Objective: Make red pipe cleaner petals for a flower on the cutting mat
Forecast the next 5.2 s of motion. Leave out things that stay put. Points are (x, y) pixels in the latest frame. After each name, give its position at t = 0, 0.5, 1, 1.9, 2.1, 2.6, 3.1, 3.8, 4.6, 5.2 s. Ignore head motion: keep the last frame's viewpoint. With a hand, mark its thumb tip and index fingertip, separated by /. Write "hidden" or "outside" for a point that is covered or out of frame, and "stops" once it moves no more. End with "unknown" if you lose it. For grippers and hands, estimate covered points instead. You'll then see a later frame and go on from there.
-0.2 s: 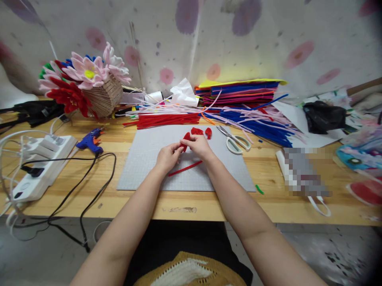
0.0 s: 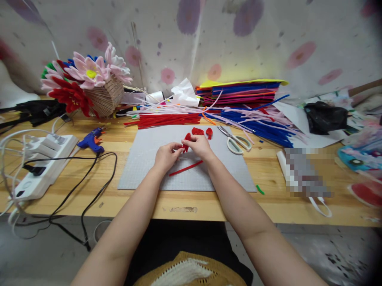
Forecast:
red pipe cleaner petal: (187, 141) (186, 143) (188, 141) (185, 140) (181, 138) (176, 136) (179, 137) (186, 142) (180, 135) (184, 141)
left hand: (156, 147)/(157, 145) (155, 146)/(157, 146) (157, 145)/(157, 142) (161, 147)/(161, 148) (159, 144)/(159, 143) (152, 140)/(152, 140) (151, 142)/(154, 144) (158, 146)/(162, 145) (150, 139)/(151, 140) (157, 143)/(157, 143)
right hand: (155, 139)/(157, 143) (152, 141)/(157, 143) (155, 138)/(158, 140) (152, 140)/(153, 143) (159, 130)/(150, 138) (153, 140)/(155, 144) (151, 139)/(152, 139) (154, 142)/(154, 143) (152, 139)/(154, 143) (158, 131)/(159, 139)

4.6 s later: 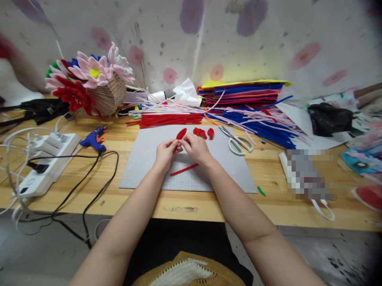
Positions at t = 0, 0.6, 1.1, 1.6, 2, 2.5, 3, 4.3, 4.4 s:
red pipe cleaner petal: (181, 135) (185, 141) (187, 141) (186, 139) (180, 138) (180, 139) (181, 142) (186, 138) (186, 138)
left hand: (152, 138)/(152, 139) (158, 142)/(158, 143) (159, 145)/(158, 144) (158, 142)/(157, 143) (151, 139)/(151, 141) (148, 141)/(150, 144) (152, 141)/(153, 143) (153, 146)/(154, 146) (153, 147)/(155, 145)
right hand: (153, 139)/(155, 143) (159, 131)/(161, 139) (158, 136)/(159, 141) (157, 137)/(158, 141) (150, 144)/(152, 148) (150, 144)/(151, 148) (155, 137)/(156, 131) (153, 133)/(157, 139) (153, 133)/(158, 140)

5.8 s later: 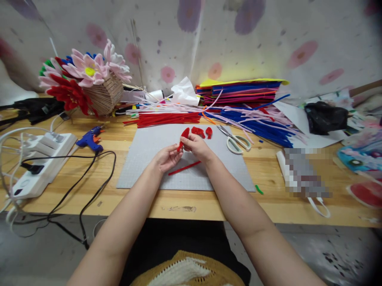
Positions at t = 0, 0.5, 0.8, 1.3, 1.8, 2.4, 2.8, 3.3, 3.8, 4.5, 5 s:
left hand: (152, 144)/(152, 142) (157, 143)/(155, 143) (158, 149)/(157, 151) (154, 144)/(151, 144) (156, 147)/(156, 149) (154, 143)/(152, 144) (158, 143)/(159, 148) (155, 137)/(157, 146) (157, 144)/(155, 147) (153, 146)/(153, 151) (157, 143)/(156, 146)

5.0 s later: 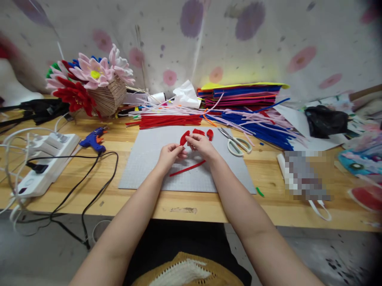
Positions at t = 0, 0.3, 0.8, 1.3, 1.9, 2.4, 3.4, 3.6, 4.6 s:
red pipe cleaner petal: (184, 139) (182, 138) (180, 139) (185, 141) (184, 145) (181, 144) (178, 141) (179, 142) (171, 142)
left hand: (158, 144)/(157, 148) (160, 147)/(158, 150) (157, 143)/(155, 147) (160, 147)/(157, 151) (158, 152)/(155, 154) (157, 148)/(153, 152) (156, 144)/(153, 147) (156, 147)/(155, 148) (141, 134)/(143, 134)
right hand: (158, 135)/(161, 141) (154, 137)/(157, 142) (155, 136)/(158, 139) (153, 141)/(156, 143) (152, 147)/(154, 149) (155, 133)/(154, 142) (153, 138)/(155, 143) (152, 141)/(155, 144) (148, 143)/(148, 145)

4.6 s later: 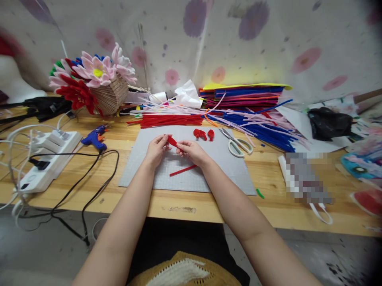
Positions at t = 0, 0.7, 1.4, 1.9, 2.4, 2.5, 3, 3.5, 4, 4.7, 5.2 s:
left hand: (142, 133)/(144, 133) (140, 135)/(138, 137) (149, 141)/(146, 144) (148, 139)/(145, 143) (146, 136)/(146, 137) (147, 138)/(148, 139) (150, 141)/(150, 143) (148, 142)/(149, 138) stops
right hand: (148, 143)/(149, 144) (144, 147)/(142, 150) (146, 146)/(150, 152) (145, 148)/(146, 151) (146, 145)/(147, 149) (146, 147)/(146, 150) (149, 145)/(149, 146) stops

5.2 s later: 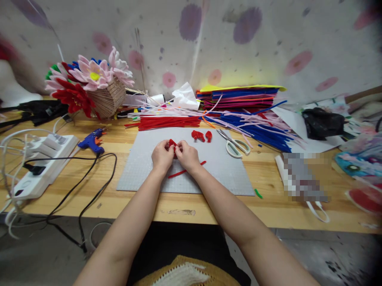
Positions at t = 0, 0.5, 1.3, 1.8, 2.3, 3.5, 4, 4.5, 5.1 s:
left hand: (146, 144)/(146, 142) (149, 144)/(149, 144) (144, 142)/(145, 138) (146, 140)/(143, 138) (146, 138)/(144, 144) (150, 145)/(144, 150) (146, 137)/(147, 146) (149, 141)/(146, 146) (144, 136)/(147, 142)
right hand: (149, 146)/(149, 146) (149, 146)/(149, 147) (145, 148)/(145, 149) (144, 151)/(144, 152) (143, 152)/(142, 154) (142, 155)/(144, 157) (144, 150)/(144, 152) (144, 150)/(145, 155) (144, 148)/(146, 152)

